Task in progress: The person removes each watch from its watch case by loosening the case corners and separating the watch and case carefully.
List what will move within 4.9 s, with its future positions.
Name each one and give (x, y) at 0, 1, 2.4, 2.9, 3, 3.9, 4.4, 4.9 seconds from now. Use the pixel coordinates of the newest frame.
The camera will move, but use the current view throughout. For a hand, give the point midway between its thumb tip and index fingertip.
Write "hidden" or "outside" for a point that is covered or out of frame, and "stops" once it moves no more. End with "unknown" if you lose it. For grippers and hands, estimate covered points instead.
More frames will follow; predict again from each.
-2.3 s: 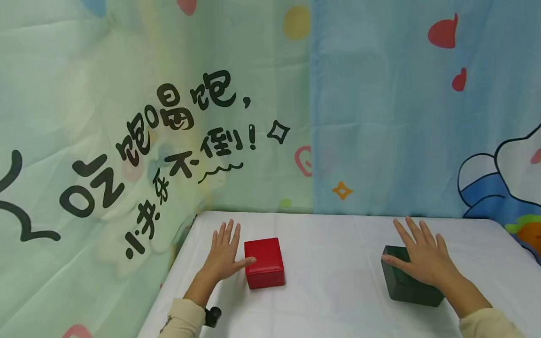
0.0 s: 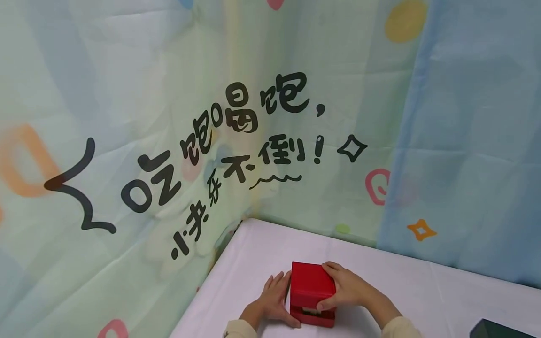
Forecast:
red watch box: (312, 293) (313, 292) (313, 284) stops
right hand: (334, 276) (335, 260) (336, 242) (352, 247) (347, 259) (324, 286) (326, 286) (327, 279)

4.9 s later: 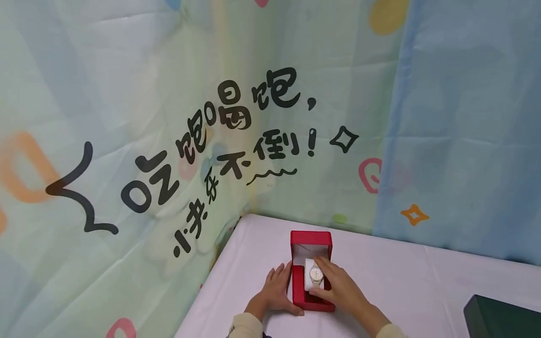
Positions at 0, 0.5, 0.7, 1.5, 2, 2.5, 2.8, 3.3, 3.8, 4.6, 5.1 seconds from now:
cream wristwatch: (316, 275) (339, 281) (349, 284) (355, 300) (356, 300) (357, 305) (360, 305) (360, 305) (362, 302) (367, 298) (362, 298)
white watch cushion: (313, 276) (336, 282) (344, 284) (348, 298) (349, 298) (349, 300) (352, 301) (351, 301) (352, 298) (355, 294) (350, 294)
left hand: (313, 277) (316, 281) (314, 284) (357, 291) (364, 292) (365, 293) (368, 293) (367, 293) (367, 292) (372, 291) (362, 288)
right hand: (326, 267) (350, 274) (359, 276) (366, 292) (365, 293) (361, 292) (366, 292) (365, 290) (367, 294) (372, 287) (367, 287)

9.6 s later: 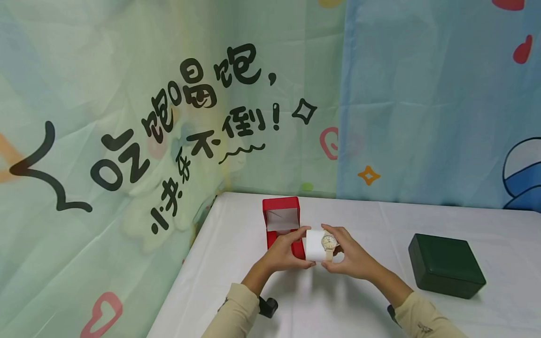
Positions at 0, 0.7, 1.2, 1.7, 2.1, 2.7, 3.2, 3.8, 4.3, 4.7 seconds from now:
white watch cushion: (316, 245) (313, 247) (311, 247) (310, 249) (310, 248) (300, 250) (294, 250) (293, 250) stops
left hand: (328, 240) (326, 242) (323, 241) (322, 241) (321, 241) (313, 242) (305, 242) stops
right hand: (335, 240) (332, 239) (331, 238) (333, 235) (334, 234) (338, 237) (337, 238) (339, 232) (320, 226) (308, 237)

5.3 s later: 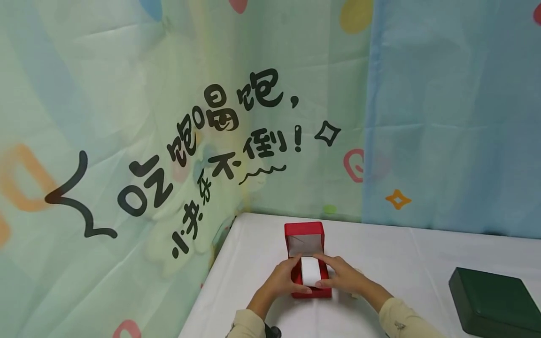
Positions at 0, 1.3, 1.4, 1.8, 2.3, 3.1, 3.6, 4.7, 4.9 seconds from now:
right hand: (327, 262) (327, 265) (326, 265) (325, 264) (325, 265) (325, 265) (327, 266) (338, 228) (334, 229)

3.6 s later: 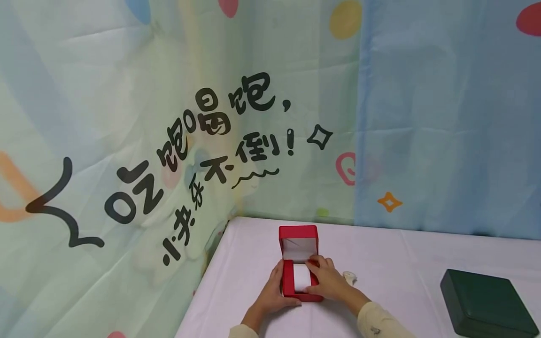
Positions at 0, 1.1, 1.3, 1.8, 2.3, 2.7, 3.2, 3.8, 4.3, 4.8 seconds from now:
red watch box: (300, 263) (302, 263) (302, 264) (301, 267) (301, 272) stops
right hand: (321, 269) (332, 230) (328, 231) (327, 236) (326, 243) (326, 245) (327, 255) (327, 260) stops

